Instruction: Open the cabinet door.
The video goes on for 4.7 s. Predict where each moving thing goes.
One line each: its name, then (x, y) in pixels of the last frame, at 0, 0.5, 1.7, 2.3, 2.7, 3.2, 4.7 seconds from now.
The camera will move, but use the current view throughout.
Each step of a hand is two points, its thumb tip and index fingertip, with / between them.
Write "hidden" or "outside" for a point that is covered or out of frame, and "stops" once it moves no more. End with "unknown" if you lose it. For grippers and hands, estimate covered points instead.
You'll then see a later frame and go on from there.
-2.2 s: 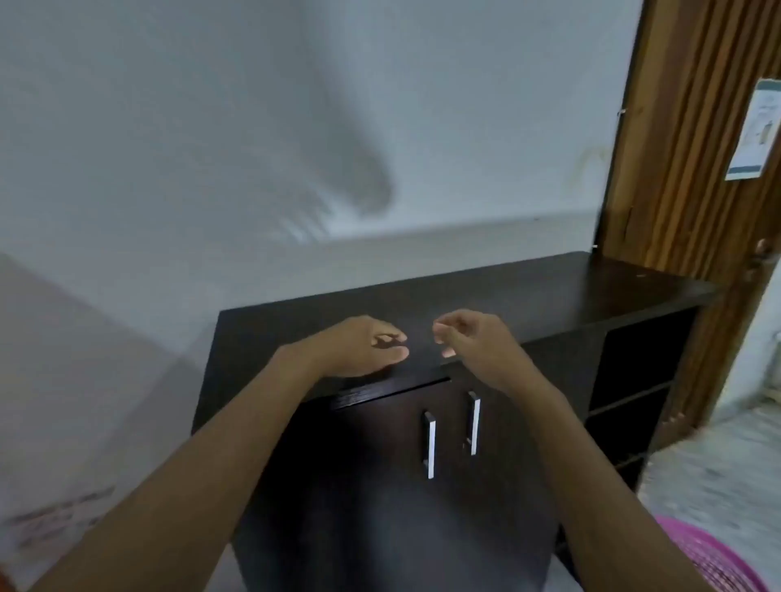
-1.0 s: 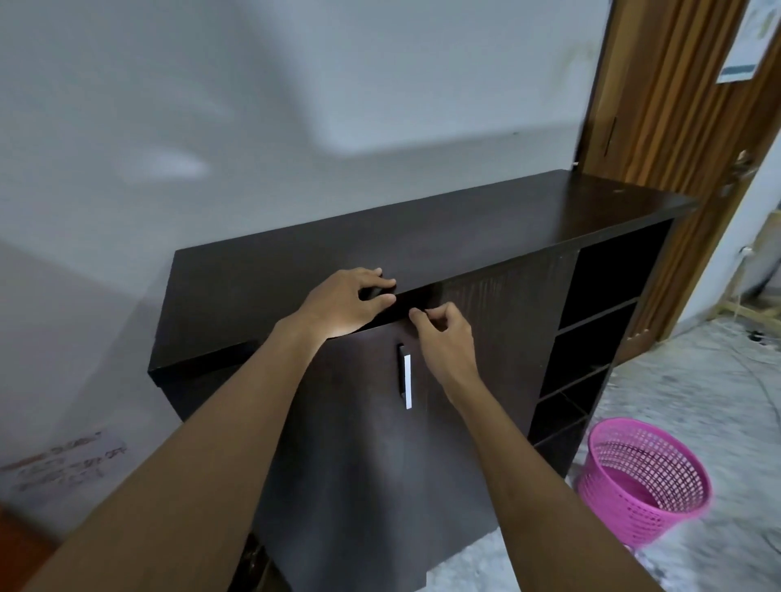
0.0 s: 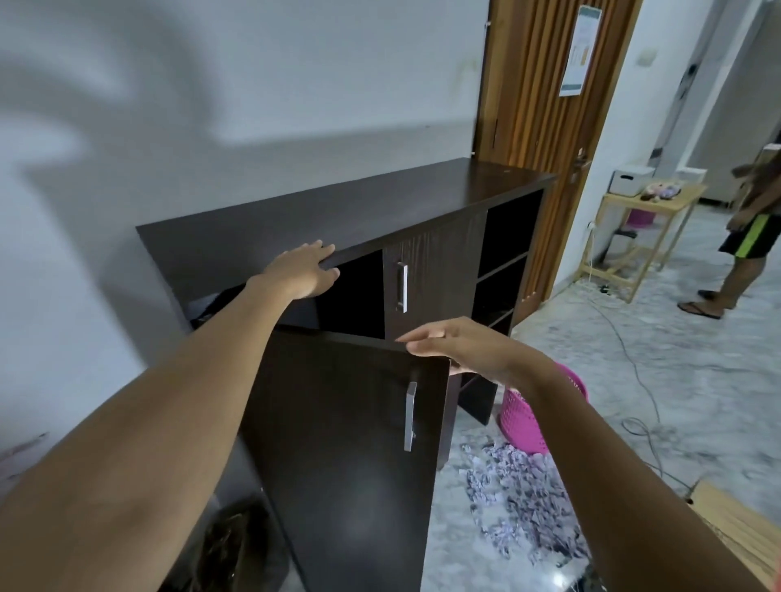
dark cabinet door with silver handle: (348, 470) (310, 536) (233, 341) (233, 341) (233, 341) (233, 341) hidden
dark cabinet door with silver handle: (433, 311) (433, 311) (433, 311) (439, 332) (454, 354) (489, 363) (509, 358)
left hand: (336, 267)/(331, 241) (274, 296)/(271, 262) (375, 243)/(378, 231) (376, 235)/(385, 227) (377, 235)/(385, 228) (377, 234)/(384, 223) (462, 237)/(457, 210)
right hand: (406, 341)/(392, 342) (270, 409)/(268, 360) (414, 273)/(413, 267) (402, 268)/(404, 270) (445, 267)/(451, 292) (520, 267)/(518, 287) (598, 262)/(601, 240)

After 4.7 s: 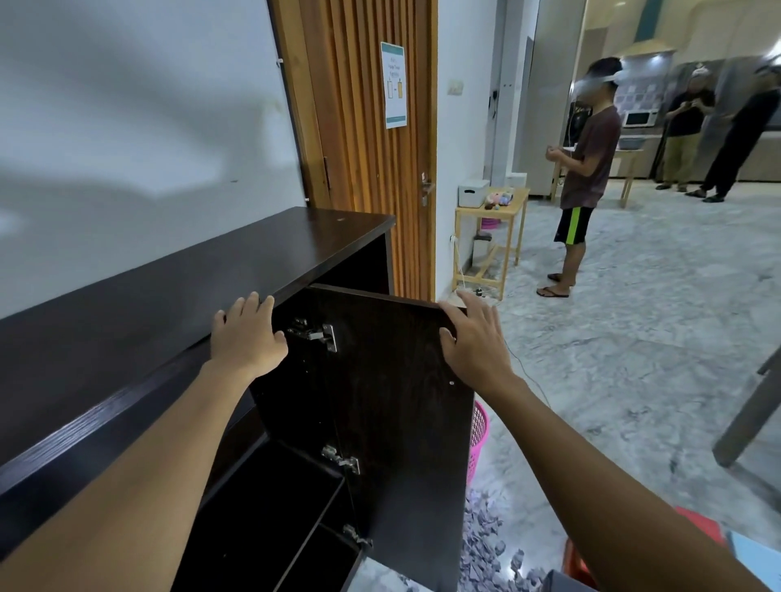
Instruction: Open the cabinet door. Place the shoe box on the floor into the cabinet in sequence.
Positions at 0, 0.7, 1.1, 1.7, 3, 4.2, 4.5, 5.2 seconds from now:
dark cabinet door with silver handle: (397, 427) outside stops
left hand: (280, 333)/(268, 295) (515, 531)/(509, 508) outside/(607, 572) outside outside outside outside outside
right hand: (445, 329)/(443, 301) outside/(663, 591) outside outside outside outside outside outside

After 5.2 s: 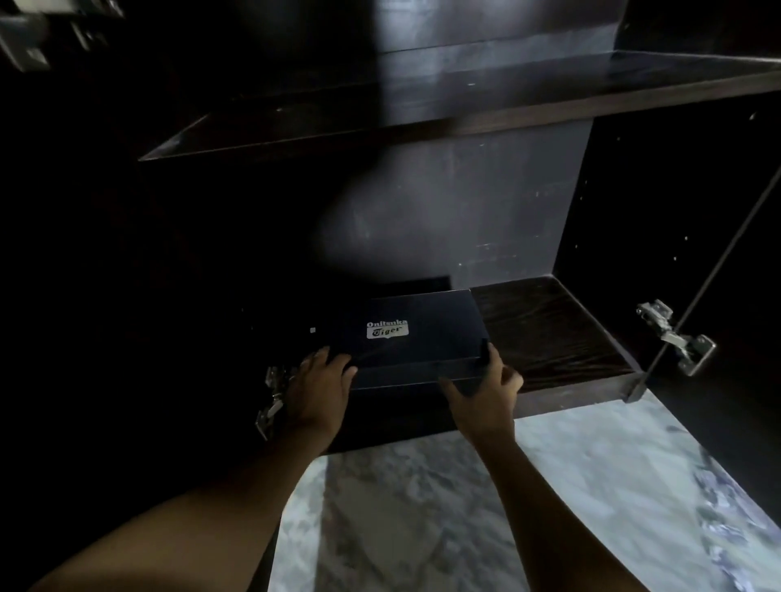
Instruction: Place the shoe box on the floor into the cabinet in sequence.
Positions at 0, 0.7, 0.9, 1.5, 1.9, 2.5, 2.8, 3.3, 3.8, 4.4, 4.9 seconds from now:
navy Onitsuka Tiger shoe box: (390, 354) (374, 304) (374, 303) (361, 327) stops
tan shoe box with diamond logo: hidden hidden hidden hidden hidden hidden hidden hidden outside (625, 412) (447, 335)
left hand: (353, 368)/(345, 364) (337, 320)/(336, 304) (338, 326)/(335, 312) (458, 378)/(444, 360) outside unknown
right hand: (440, 380)/(488, 343) (414, 347)/(447, 298) (418, 345)/(446, 296) (583, 422)/(601, 391) outside unknown

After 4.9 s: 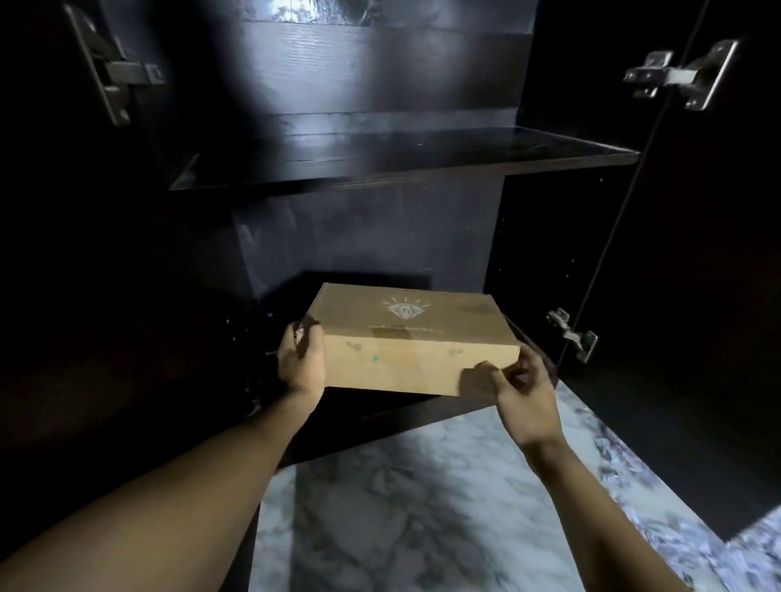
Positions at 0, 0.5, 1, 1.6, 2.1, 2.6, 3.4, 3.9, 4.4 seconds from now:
tan shoe box with diamond logo: (409, 336) (357, 304) (334, 279) (327, 307) stops
black patterned Foamies shoe box: outside outside outside outside outside outside outside outside (767, 567)
left hand: (313, 324)/(313, 325) (312, 316)/(277, 315) (303, 326)/(309, 284) (364, 329)/(343, 299) (626, 439)/(628, 445) outside outside outside (588, 426)/(557, 423)
right hand: (485, 367)/(500, 347) (405, 322)/(423, 303) (364, 316)/(394, 285) (432, 327)/(444, 309) (667, 473)/(673, 445) outside outside outside outside

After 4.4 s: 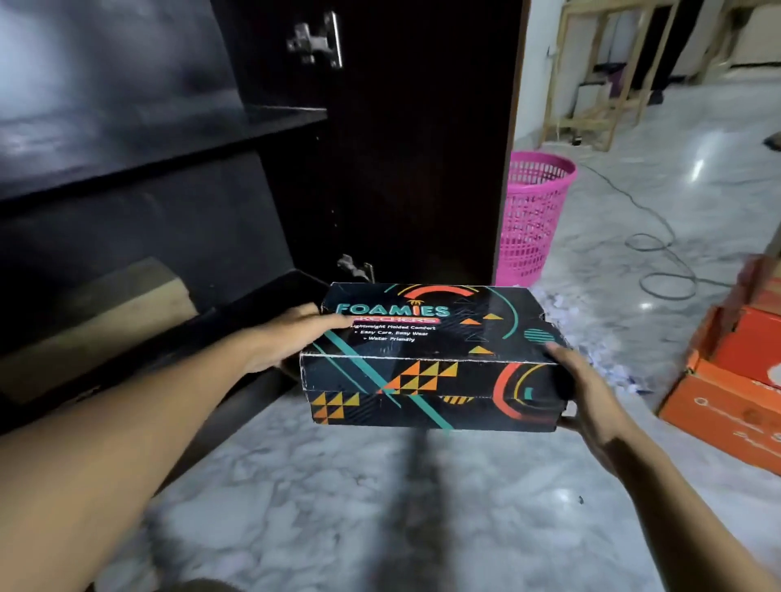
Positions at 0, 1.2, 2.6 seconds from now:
black patterned Foamies shoe box: (433, 354) (113, 281) (68, 281)
left hand: (346, 326)/(339, 338) outside (163, 284)/(152, 272)
right hand: (547, 345)/(529, 347) (179, 238)/(198, 245) (229, 265)/(248, 249)

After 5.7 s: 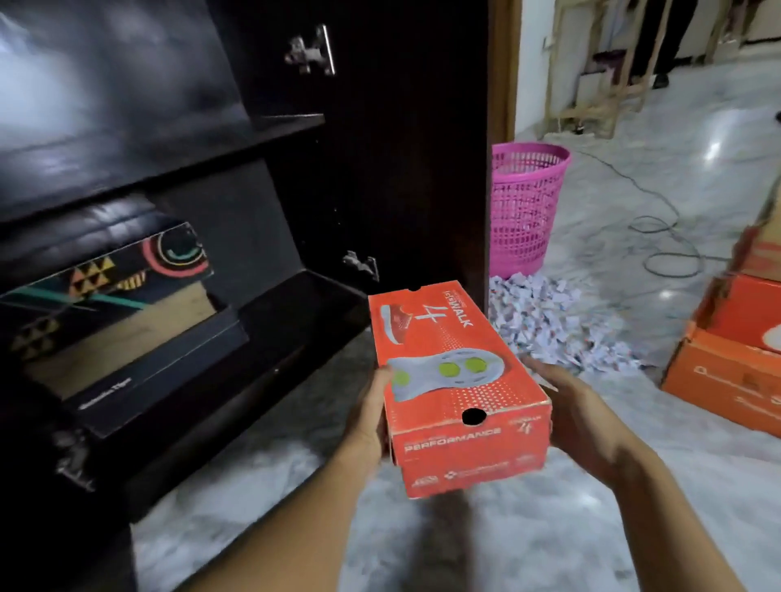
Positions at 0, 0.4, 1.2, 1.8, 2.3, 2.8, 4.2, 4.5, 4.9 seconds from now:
red GoWalk 4 shoe box: (454, 381) (353, 299) (327, 300) (313, 294) (316, 286) stops
white and red Skechers shoe box: outside outside outside outside outside outside outside (770, 519) (566, 401)
left hand: (407, 364)/(418, 380) (293, 280)/(315, 308) (303, 291)/(289, 287) (291, 284)/(280, 292) (405, 302)/(388, 301) outside/(752, 435) outside outside/(779, 486) (559, 404)/(514, 390)
right hand: (528, 362)/(502, 370) (393, 278)/(398, 279) (342, 305)/(361, 284) (334, 305)/(345, 273) (440, 331)/(458, 310) outside outside outside (686, 448)/(631, 440)

